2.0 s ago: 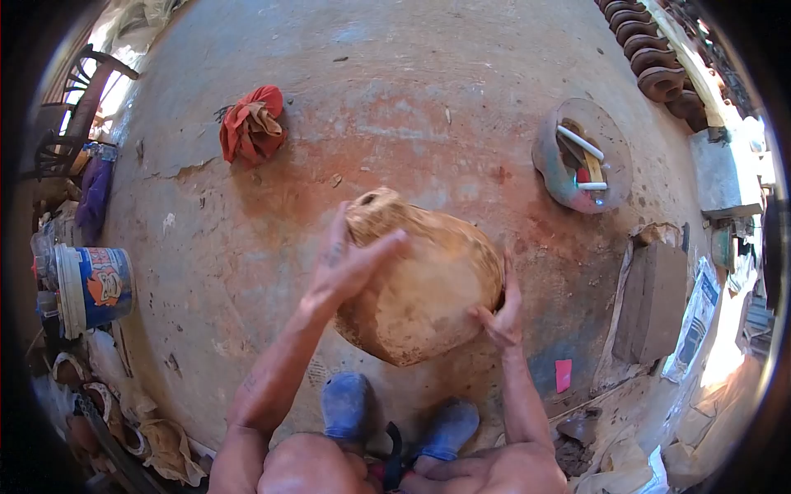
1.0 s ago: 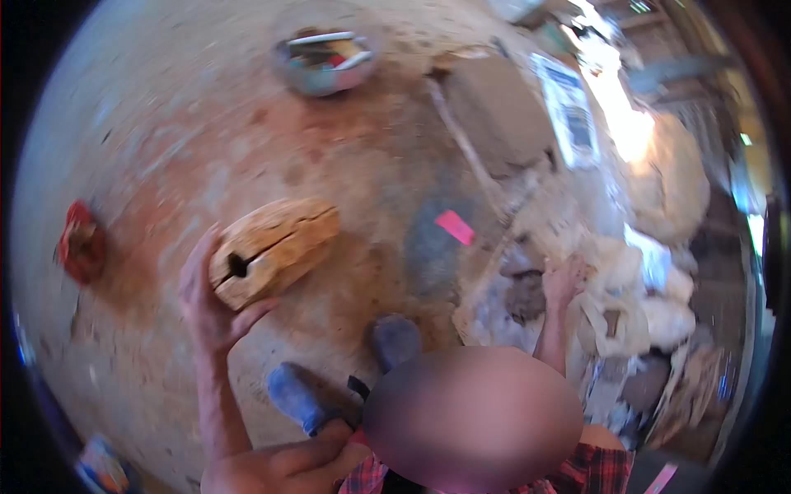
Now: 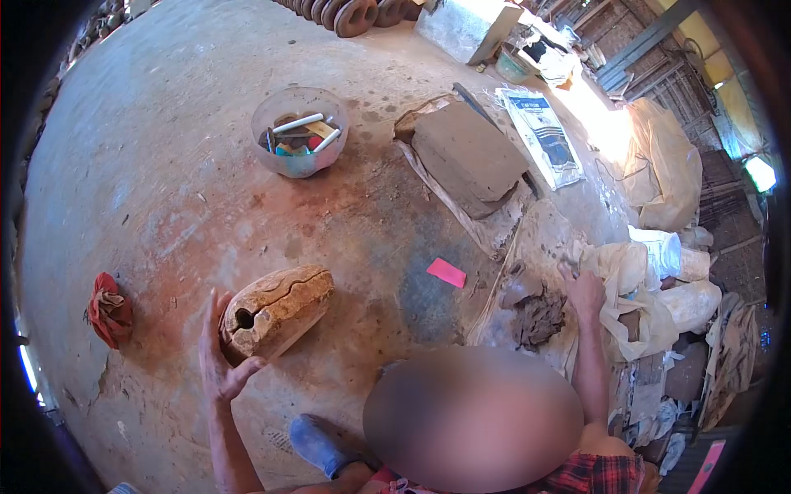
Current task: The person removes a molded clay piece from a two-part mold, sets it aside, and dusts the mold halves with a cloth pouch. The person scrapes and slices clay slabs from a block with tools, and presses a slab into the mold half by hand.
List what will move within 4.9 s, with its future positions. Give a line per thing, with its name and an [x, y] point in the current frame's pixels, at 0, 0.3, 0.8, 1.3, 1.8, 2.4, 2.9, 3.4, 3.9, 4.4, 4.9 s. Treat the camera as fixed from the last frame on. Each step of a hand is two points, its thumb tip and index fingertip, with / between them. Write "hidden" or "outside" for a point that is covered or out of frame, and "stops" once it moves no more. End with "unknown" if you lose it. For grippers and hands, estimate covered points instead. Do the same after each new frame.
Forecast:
tan plaster mold half: [287, 321] [259, 332] [259, 332] [259, 332] [259, 332] [248, 338] [252, 339] [254, 336] [259, 332] [267, 332] [212, 354]
tan plaster mold half: [272, 291] [243, 305] [243, 305] [243, 305] [243, 305] [235, 306] [235, 311] [236, 308] [241, 309] [245, 307] [183, 333]
small lump of dark clay: hidden [393, 275] [275, 338] [145, 240] [125, 271] [214, 320] [218, 318] [219, 318] [218, 317] [221, 319] [197, 382]
left hand: [273, 362]/[225, 296] [312, 358]/[238, 270] [275, 337]/[283, 302] [173, 231]/[197, 240] [129, 228]/[149, 237] [213, 300]/[218, 309] [215, 301]/[220, 311] [216, 301]/[221, 312] [214, 297]/[221, 307] [220, 301]/[229, 310] [202, 363]/[218, 363]
right hand: [560, 275]/[577, 283] [422, 297]/[421, 277] [297, 344]/[267, 312] [194, 240]/[166, 204] [222, 232]/[223, 210] [241, 356]/[260, 322] [230, 369]/[247, 346] [224, 363]/[245, 345] [347, 338]/[352, 335] [328, 371]/[323, 363] [235, 392]/[214, 366]

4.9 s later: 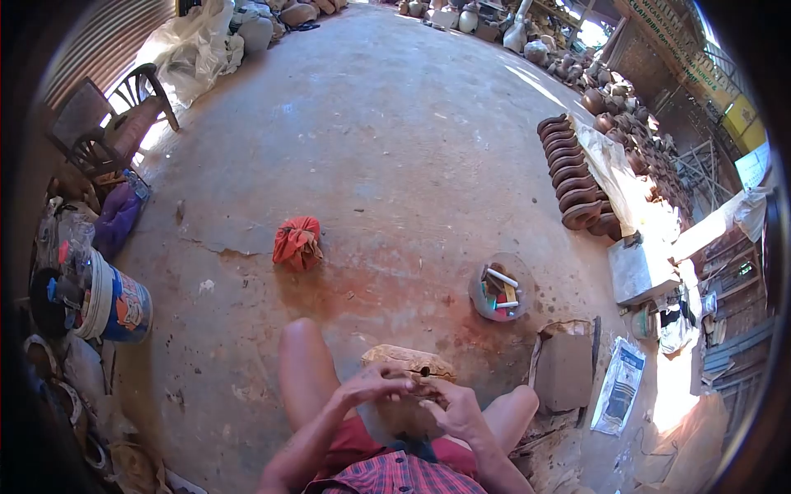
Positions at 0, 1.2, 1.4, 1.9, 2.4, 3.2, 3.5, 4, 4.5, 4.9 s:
small lump of dark clay: [398, 382] [393, 342] stops
left hand: [410, 378]/[408, 381] [401, 336]/[395, 337] stops
right hand: [425, 403]/[421, 387] [446, 370]/[446, 364] [436, 370]/[437, 364] [436, 375]/[431, 368] [430, 375]/[424, 372] [443, 378]/[438, 373] [441, 385]/[438, 375] [438, 388]/[436, 379] [435, 388]/[434, 377] [414, 401]/[424, 385]

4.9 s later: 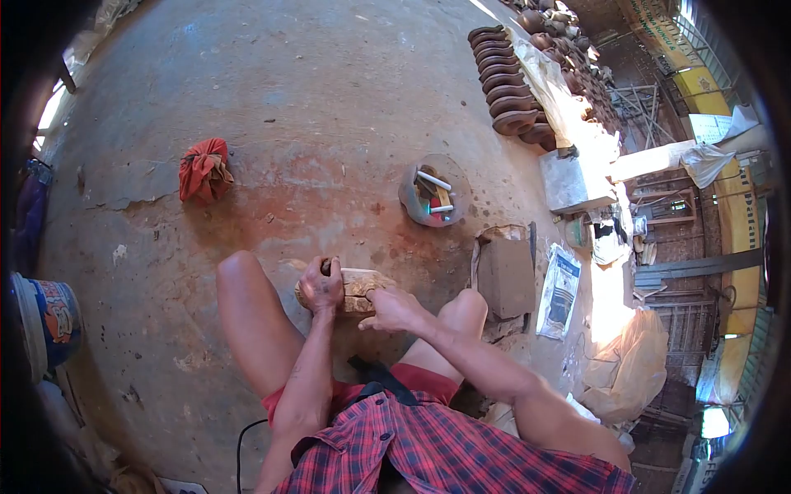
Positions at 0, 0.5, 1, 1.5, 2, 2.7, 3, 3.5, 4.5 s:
left hand: [333, 259]/[327, 262] [333, 258]/[326, 263] [334, 258]/[327, 263] [334, 258]/[327, 263] [334, 255]/[326, 261] [482, 240]/[481, 224] [360, 268]/[355, 262] [365, 292]/[359, 279] [364, 288]/[364, 280]
right hand: [365, 331]/[371, 309] [338, 312]/[354, 315] [354, 318]/[370, 306] [363, 316]/[376, 307] [365, 318]/[374, 304] [537, 303]/[550, 292] [485, 384]/[495, 383] [375, 303]/[391, 280] [372, 299]/[381, 277]

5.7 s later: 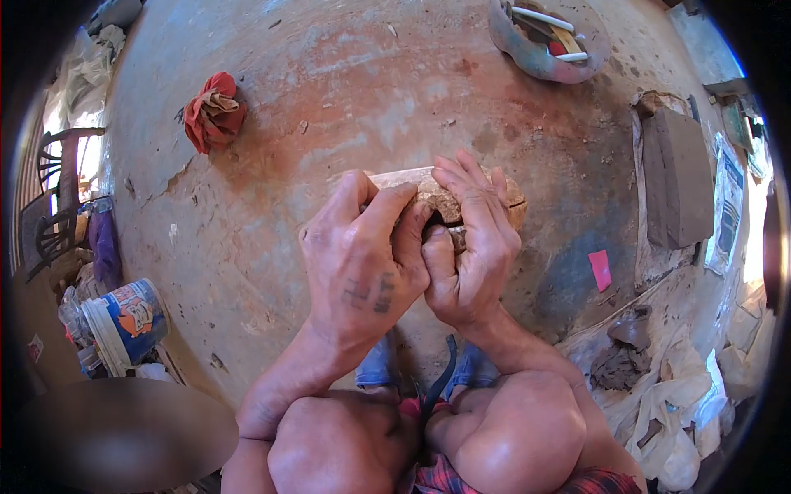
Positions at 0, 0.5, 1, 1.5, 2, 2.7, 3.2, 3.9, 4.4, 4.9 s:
tan plaster mold half: [455, 238] [457, 223] [460, 230] [441, 230] [453, 236] [442, 247] [443, 256] [430, 240] [433, 245] [423, 286]
tan plaster mold half: [420, 188] [436, 192] [440, 196] [444, 195] [441, 195] [430, 193] [431, 189] [419, 191] stops
left hand: [414, 209]/[409, 195] [415, 205]/[412, 193] [422, 204]/[416, 190] [424, 214]/[419, 198] [427, 207]/[419, 188] [420, 213]/[412, 193] [412, 199]/[410, 177] [389, 265]/[335, 196] [387, 265]/[326, 204] [375, 302]/[333, 246]
right hand: [437, 231]/[444, 172] [433, 228]/[440, 172] [443, 224]/[436, 171] [436, 214]/[454, 167] [433, 227]/[456, 178] [417, 277]/[461, 172] [402, 280]/[478, 177] [475, 252]/[524, 191] [477, 261]/[525, 219] [472, 296]/[513, 260]

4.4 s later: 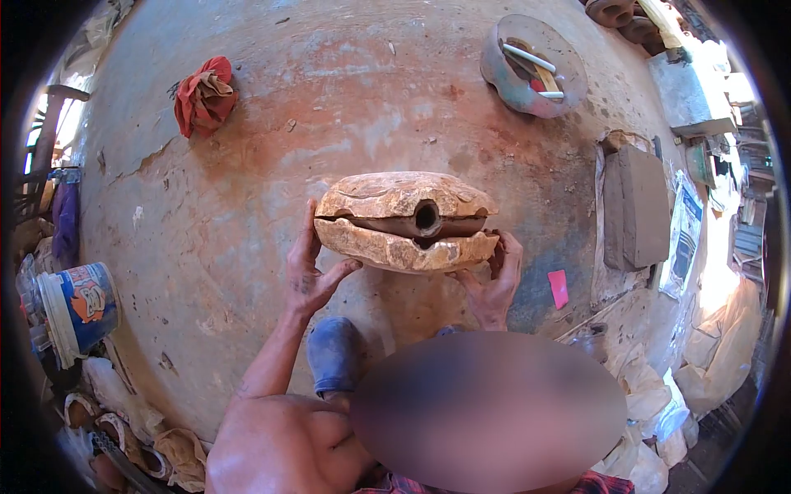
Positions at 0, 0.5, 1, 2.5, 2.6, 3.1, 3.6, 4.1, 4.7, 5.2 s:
tan plaster mold half: [408, 251] [396, 287] [237, 281] [223, 278] stops
tan plaster mold half: [408, 194] [408, 194] [408, 194] [420, 113] [405, 101] [380, 236] [390, 211] [414, 328] [419, 294] [431, 295]
molded brown clay vessel: [410, 226] [410, 226] [410, 226] [406, 166] [399, 159] [390, 189] [392, 173] [396, 276] [396, 264] [390, 288]
left hand: [363, 265]/[310, 198] [346, 303]/[310, 243] [173, 287]/[178, 251] [401, 36]/[447, 86] [356, 29]/[417, 77] [266, 248]/[315, 175] [315, 128]/[338, 128] [284, 265]/[310, 246] [307, 250]/[312, 245] [495, 223]/[494, 207]
right hand: [448, 269]/[496, 231] [442, 302]/[484, 268] [249, 378]/[258, 336] [473, 111]/[467, 114] [461, 94]/[454, 98] [478, 231]/[452, 218] [487, 194]/[459, 177] [504, 249]/[469, 236] [503, 225]/[465, 232] [469, 281]/[471, 230]

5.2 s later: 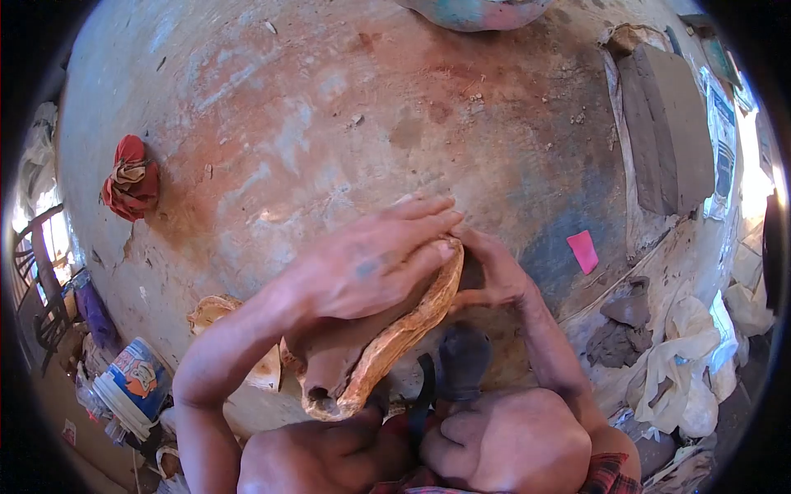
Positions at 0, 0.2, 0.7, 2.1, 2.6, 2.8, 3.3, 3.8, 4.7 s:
tan plaster mold half: [395, 340] [404, 335] [401, 336] [402, 355] [397, 351] [408, 350] [416, 345] [396, 332] [454, 367]
molded brown clay vessel: [352, 333] [352, 337] [345, 355] [363, 346] [355, 338] [358, 335] [366, 326] [353, 310] [351, 314]
left hand: [443, 255]/[450, 211] [447, 265]/[453, 236] [442, 262]/[447, 231] [445, 264]/[450, 242] [445, 263]/[446, 245] [446, 260]/[450, 243] [442, 262]/[437, 243] [275, 271]/[295, 210] [405, 420]/[392, 403]
right hand: [447, 303]/[439, 228] [438, 291]/[435, 223] [435, 283]/[435, 225] [442, 295]/[448, 241] [439, 287]/[447, 229] [440, 292]/[453, 237] [436, 301]/[452, 255] [432, 312]/[452, 236] [508, 350]/[513, 284]

